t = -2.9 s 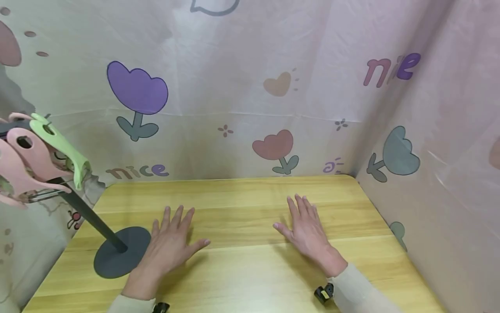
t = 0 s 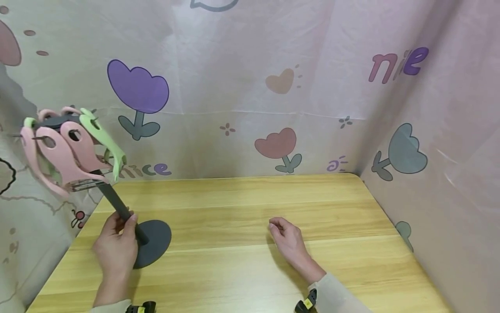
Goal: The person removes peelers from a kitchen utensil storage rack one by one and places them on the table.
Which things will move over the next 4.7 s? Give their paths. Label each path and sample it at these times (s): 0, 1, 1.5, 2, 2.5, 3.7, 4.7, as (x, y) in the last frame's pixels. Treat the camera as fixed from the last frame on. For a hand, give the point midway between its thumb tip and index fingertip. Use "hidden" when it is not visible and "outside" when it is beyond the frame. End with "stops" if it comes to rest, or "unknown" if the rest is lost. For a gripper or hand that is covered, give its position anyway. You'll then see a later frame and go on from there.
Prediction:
dark gray utensil rack with hanging peelers: (103, 186) (154, 176) (163, 174) (178, 170) (202, 167) (233, 167) (244, 170)
light green peeler: (105, 141) (164, 132) (174, 131) (191, 129) (217, 126) (251, 131) (264, 138)
left hand: (122, 213) (165, 199) (173, 194) (186, 190) (208, 188) (235, 190) (247, 188)
right hand: (265, 225) (267, 225) (267, 226) (267, 227) (267, 228) (258, 226) (244, 228)

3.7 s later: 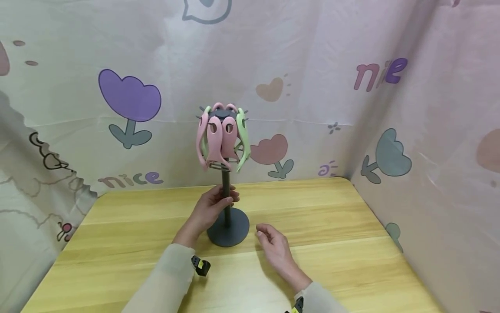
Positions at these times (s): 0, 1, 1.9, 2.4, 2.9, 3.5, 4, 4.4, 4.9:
dark gray utensil rack with hanging peelers: (226, 173) (237, 175) stops
light green peeler: (244, 136) (256, 143) (256, 143) (256, 142) (256, 142) (255, 142) (252, 142) stops
left hand: (229, 195) (240, 194) stops
right hand: (252, 231) (238, 234) (238, 234) (238, 235) (237, 234) (240, 229) (242, 220) (245, 205) (251, 186)

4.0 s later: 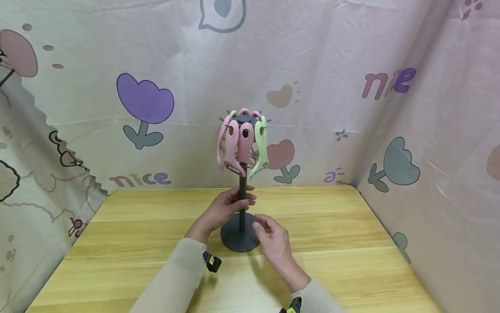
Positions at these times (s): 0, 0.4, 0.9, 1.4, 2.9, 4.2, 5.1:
right hand: (248, 222) (252, 207) (259, 189) (260, 175) (254, 150) (255, 149) (258, 151)

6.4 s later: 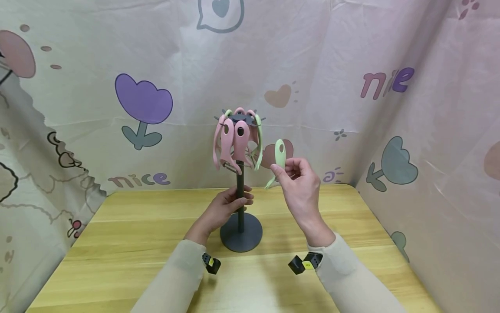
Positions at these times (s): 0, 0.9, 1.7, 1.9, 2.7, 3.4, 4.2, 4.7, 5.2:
light green peeler: (280, 161) (280, 181) (273, 198) (273, 203) (269, 210) stops
right hand: (274, 166) (275, 184) (269, 200) (269, 204) (267, 214) stops

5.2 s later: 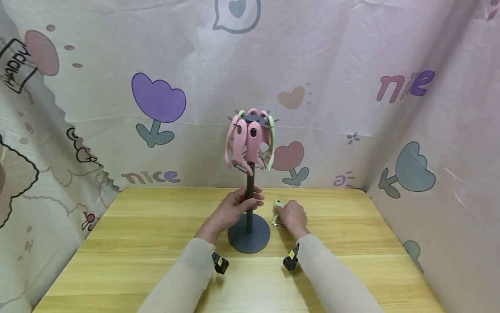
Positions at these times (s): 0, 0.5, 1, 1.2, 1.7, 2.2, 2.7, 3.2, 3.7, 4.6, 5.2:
right hand: (274, 214) (275, 213) (275, 214) (275, 214) (275, 214) (275, 214) (275, 214) (276, 203) (278, 179) (266, 142) (265, 143)

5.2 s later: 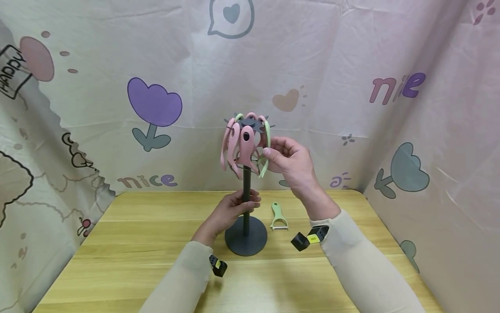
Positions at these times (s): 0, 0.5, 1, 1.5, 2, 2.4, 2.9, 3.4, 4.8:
light green peeler: (268, 147) (269, 147) (274, 144) (274, 145) (273, 146) (275, 146) (279, 148) (285, 160) (291, 188)
right hand: (260, 146) (262, 145) (266, 143) (266, 143) (265, 144) (268, 145) (273, 146) (279, 158) (287, 189)

